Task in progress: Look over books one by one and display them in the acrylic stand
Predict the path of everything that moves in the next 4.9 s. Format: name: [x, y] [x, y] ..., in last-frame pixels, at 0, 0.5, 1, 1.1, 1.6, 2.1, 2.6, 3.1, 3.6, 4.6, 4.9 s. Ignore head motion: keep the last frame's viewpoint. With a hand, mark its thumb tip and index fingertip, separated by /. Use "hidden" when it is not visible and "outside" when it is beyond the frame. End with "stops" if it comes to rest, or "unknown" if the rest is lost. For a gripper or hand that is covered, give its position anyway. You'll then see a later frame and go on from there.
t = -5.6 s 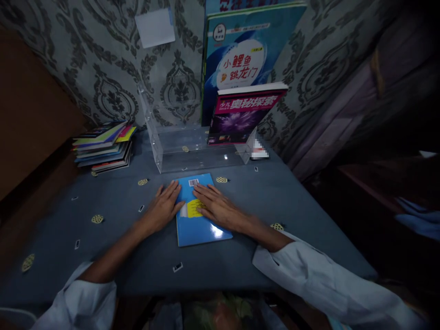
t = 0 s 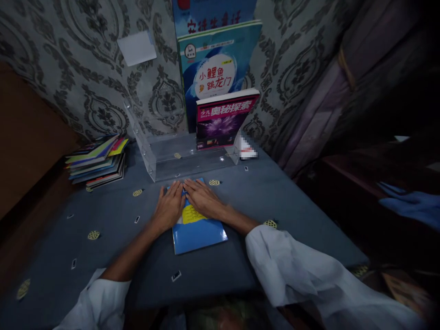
left hand: [183, 197]/[183, 185] [186, 195]/[188, 184] [189, 193]/[192, 184] [189, 193]/[193, 184] [194, 192]/[198, 183] [199, 193]/[205, 183] [203, 196]/[208, 187] [201, 194]/[207, 185] [205, 197]/[211, 189] [210, 217]/[219, 207] [211, 222]/[222, 211]
right hand: [186, 195]/[181, 186] [189, 195]/[184, 184] [193, 195]/[190, 183] [193, 196]/[190, 184] [196, 200]/[196, 185] [201, 205]/[198, 189] [206, 217]/[201, 197] [216, 246]/[205, 207] [213, 240]/[204, 205] [222, 249]/[211, 221] [224, 251]/[211, 224]

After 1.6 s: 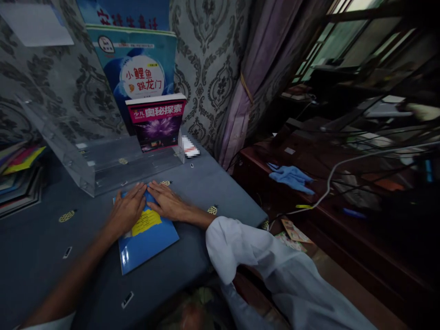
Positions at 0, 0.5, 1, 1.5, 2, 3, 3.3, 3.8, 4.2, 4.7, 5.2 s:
left hand: [143, 198]/[148, 186] [148, 197]/[154, 185] [153, 199]/[159, 189] [151, 197]/[157, 187] [154, 200]/[161, 190] [160, 219]/[170, 206] [161, 224]/[172, 209] [165, 236]/[175, 219] [172, 250]/[175, 223] [185, 271]/[172, 231] [178, 280]/[161, 239]
right hand: [146, 205]/[145, 189] [152, 209]/[147, 193] [157, 220]/[150, 201] [169, 245]/[154, 210] [166, 240]/[152, 208] [175, 246]/[160, 223] [176, 247]/[160, 226] [179, 248]/[162, 235] [181, 247]/[167, 240] [182, 249]/[169, 246] [182, 250]/[169, 247]

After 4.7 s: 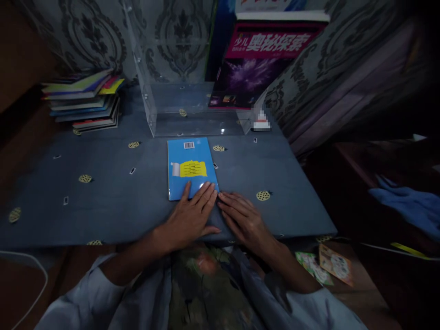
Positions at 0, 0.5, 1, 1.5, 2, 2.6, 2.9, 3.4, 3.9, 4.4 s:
blue book with yellow heart: [191, 169] [191, 169] [191, 169] [191, 169] [194, 171] [201, 204] [204, 220] [194, 209] [220, 145] [226, 133]
left hand: [220, 230]/[217, 193] [212, 233]/[205, 195] [198, 227]/[191, 187] [185, 176]/[179, 152] [182, 160]/[179, 141] [187, 189]/[188, 165] [189, 203]/[190, 179] [176, 182]/[191, 179] [180, 144]/[193, 133] [223, 132]/[213, 122]
right hand: [224, 213]/[213, 205] [224, 213]/[213, 205] [225, 212]/[213, 204] [227, 211]/[216, 204] [196, 166]/[192, 152] [208, 200]/[202, 176] [227, 244]/[216, 222] [224, 215]/[215, 200] [241, 140]/[228, 133] [243, 132]/[237, 121]

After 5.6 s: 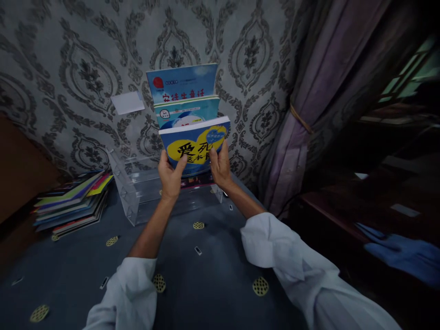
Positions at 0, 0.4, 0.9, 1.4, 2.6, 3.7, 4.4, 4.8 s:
blue book with yellow heart: [196, 150] [199, 154] [198, 161] [197, 161] [197, 161] stops
left hand: [188, 155]/[179, 148] [188, 167]/[181, 158] [185, 171]/[170, 153] [185, 170]/[175, 152] [182, 170]/[176, 154] [182, 183]/[175, 165] [76, 196]/[69, 187] [80, 192]/[71, 194]
right hand: [212, 148]/[208, 138] [213, 153]/[213, 138] [214, 150]/[217, 133] [215, 148]/[210, 141] [214, 153]/[213, 144] [215, 171]/[220, 156] [188, 252]/[181, 237] [189, 251]/[180, 241]

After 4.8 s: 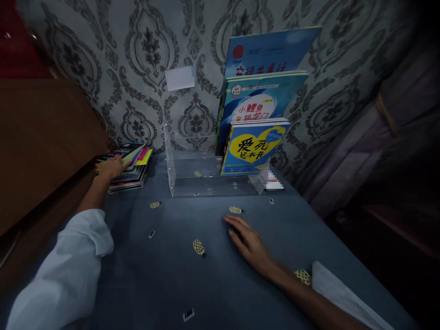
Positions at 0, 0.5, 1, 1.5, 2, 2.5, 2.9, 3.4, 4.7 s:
black book with colorful pictures: [124, 155] [124, 158] [123, 160] [126, 172] [142, 210] [145, 223] [150, 232] [188, 242] [217, 241]
left hand: [132, 160]/[123, 160] [123, 173]/[121, 162] [120, 175]/[125, 167] [136, 189]/[136, 179] [148, 224]/[152, 221] [151, 216]/[148, 202] [155, 226]/[153, 210] [187, 236]/[183, 216] [207, 222]/[207, 211]
right hand: [230, 230]/[220, 219] [229, 231]/[219, 221] [229, 231]/[219, 223] [228, 232]/[219, 224] [228, 233]/[218, 226] [228, 234]/[218, 229] [228, 235]/[217, 229] [228, 236]/[217, 228] [211, 225]/[205, 213]

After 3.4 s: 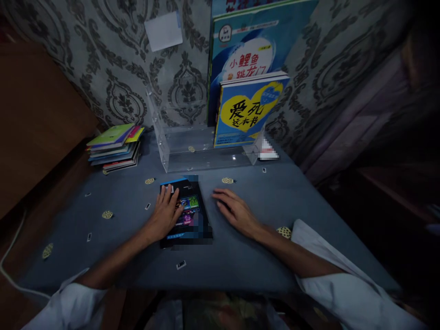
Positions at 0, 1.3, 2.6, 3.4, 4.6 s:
black book with colorful pictures: [184, 211] [210, 208] stops
left hand: [182, 206]/[178, 189] [200, 193]/[201, 183] [201, 192]/[199, 180] [209, 191]/[211, 180] [221, 188]/[225, 179]
right hand: [219, 203]/[209, 196] [204, 195]/[198, 185] [215, 190]/[213, 178] [216, 189]/[213, 178] [230, 181]/[223, 166]

